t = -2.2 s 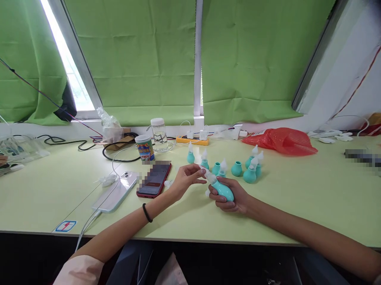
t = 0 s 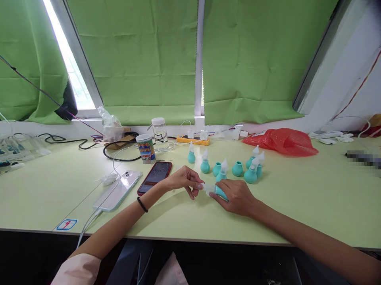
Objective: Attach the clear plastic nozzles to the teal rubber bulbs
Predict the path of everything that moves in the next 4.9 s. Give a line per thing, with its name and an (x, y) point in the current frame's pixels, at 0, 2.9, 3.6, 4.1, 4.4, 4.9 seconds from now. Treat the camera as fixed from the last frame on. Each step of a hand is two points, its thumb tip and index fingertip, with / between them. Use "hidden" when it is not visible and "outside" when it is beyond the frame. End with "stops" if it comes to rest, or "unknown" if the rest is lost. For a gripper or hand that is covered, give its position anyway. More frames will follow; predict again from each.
teal rubber bulb: (221, 192) hidden (238, 182) stops
clear plastic nozzle: (208, 188) hidden (243, 168) stops
clear plastic nozzle: (208, 193) (208, 193) (208, 193) (208, 193) (205, 182) (204, 194)
left hand: (203, 189)/(205, 188) (218, 199)/(225, 192) (178, 165)/(184, 159) (191, 173)/(194, 168) (200, 180)/(202, 175) (180, 174)/(182, 174)

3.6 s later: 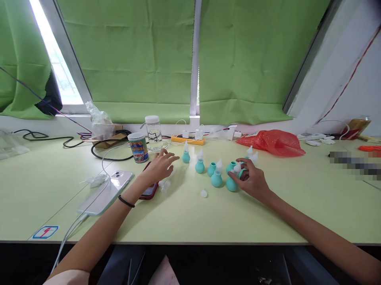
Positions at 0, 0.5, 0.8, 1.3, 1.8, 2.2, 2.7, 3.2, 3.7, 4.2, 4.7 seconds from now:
clear plastic nozzle: (204, 193) (204, 193) (200, 183) (198, 195) (201, 193) (200, 188) stops
left hand: (172, 165)/(179, 160) (186, 174)/(189, 169) (195, 181)/(197, 176) (174, 175)/(176, 175) (176, 175)/(181, 176) (196, 186)/(197, 182) (200, 184)/(200, 182) (198, 183)/(203, 178) (196, 186)/(205, 179) (199, 191)/(206, 183) (200, 191)/(204, 181)
right hand: (231, 174)/(236, 162) (211, 196)/(207, 180) (203, 189)/(199, 180) (200, 198)/(195, 195) (201, 197)/(198, 192) (201, 191)/(199, 186) (203, 189)/(200, 186) (204, 185)/(202, 182) stops

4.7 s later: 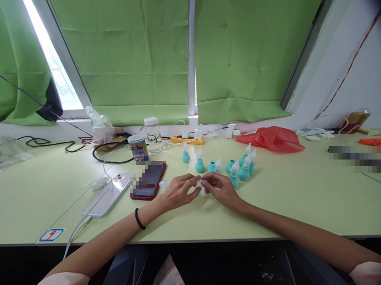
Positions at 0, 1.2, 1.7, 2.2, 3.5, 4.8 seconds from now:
teal rubber bulb: (211, 167) (211, 167) (211, 167) (207, 148) (188, 182) (190, 188)
left hand: (200, 189)/(203, 179) (198, 196)/(201, 184) (207, 168)/(213, 162) (206, 152)/(206, 145) (197, 189)/(199, 182) (201, 197)/(198, 187)
right hand: (203, 184)/(202, 181) (202, 191)/(200, 184) (203, 193)/(202, 190) (202, 193)/(200, 188) (203, 188)/(199, 181) (203, 192)/(206, 198)

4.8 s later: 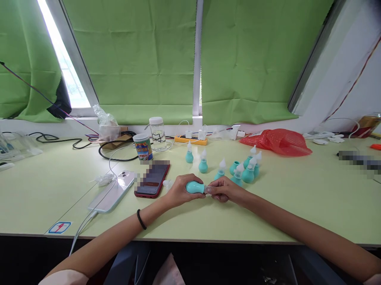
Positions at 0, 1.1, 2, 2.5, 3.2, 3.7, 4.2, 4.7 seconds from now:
teal rubber bulb: (195, 188) (196, 190) (206, 187) (213, 185) (214, 193) (216, 187) (217, 189) (217, 190)
clear plastic nozzle: (208, 190) (209, 191) (216, 176) (222, 171) (202, 180) (201, 177) (201, 180) (201, 181)
left hand: (206, 197)/(202, 186) (208, 201)/(204, 186) (208, 196)/(212, 176) (208, 199)/(211, 192) (196, 175)/(194, 169) (196, 175)/(197, 172) (196, 177)/(199, 178) (196, 179)/(201, 180)
right hand: (207, 192)/(210, 198) (207, 187)/(211, 197) (210, 185)/(211, 181) (218, 182)/(218, 175) (207, 189)/(208, 187) (208, 186)/(207, 182) (208, 189)/(207, 185) (207, 189)/(207, 186)

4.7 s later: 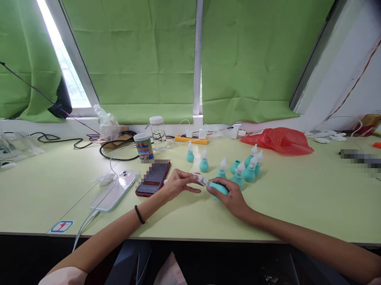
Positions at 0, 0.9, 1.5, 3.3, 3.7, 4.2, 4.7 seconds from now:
teal rubber bulb: (218, 189) (187, 160) (216, 198) (185, 159) (183, 162) stops
clear plastic nozzle: (202, 180) (187, 149) (207, 180) (184, 147) (182, 151) stops
left hand: (197, 178)/(202, 180) (191, 151)/(189, 149) (207, 169)/(202, 172) (187, 148)/(183, 151) (184, 150)/(183, 143) (186, 167)/(188, 169) (187, 168)/(185, 171)
right hand: (208, 188)/(208, 185) (205, 188)/(207, 181) (206, 184)/(205, 183) (211, 179)/(208, 181) (208, 184)/(206, 188) (206, 191)/(204, 195) (206, 191)/(204, 195)

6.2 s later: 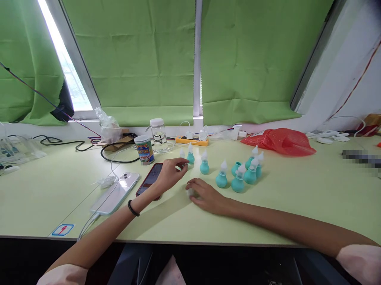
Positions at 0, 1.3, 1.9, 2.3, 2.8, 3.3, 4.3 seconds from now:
clear plastic nozzle: (190, 192) (204, 182) (204, 181) (206, 179) (207, 180) (205, 182) (204, 183)
left hand: (187, 166)/(190, 165) (201, 185)/(200, 171) (202, 186)/(204, 170) (204, 191)/(200, 164) (205, 195)/(200, 164) (205, 197)/(203, 167) (202, 182)/(209, 188)
right hand: (192, 197)/(185, 190) (206, 189)/(203, 176) (206, 187)/(205, 175) (207, 185)/(207, 174) (208, 186)/(207, 176) (206, 188)/(206, 180) (206, 193)/(206, 174)

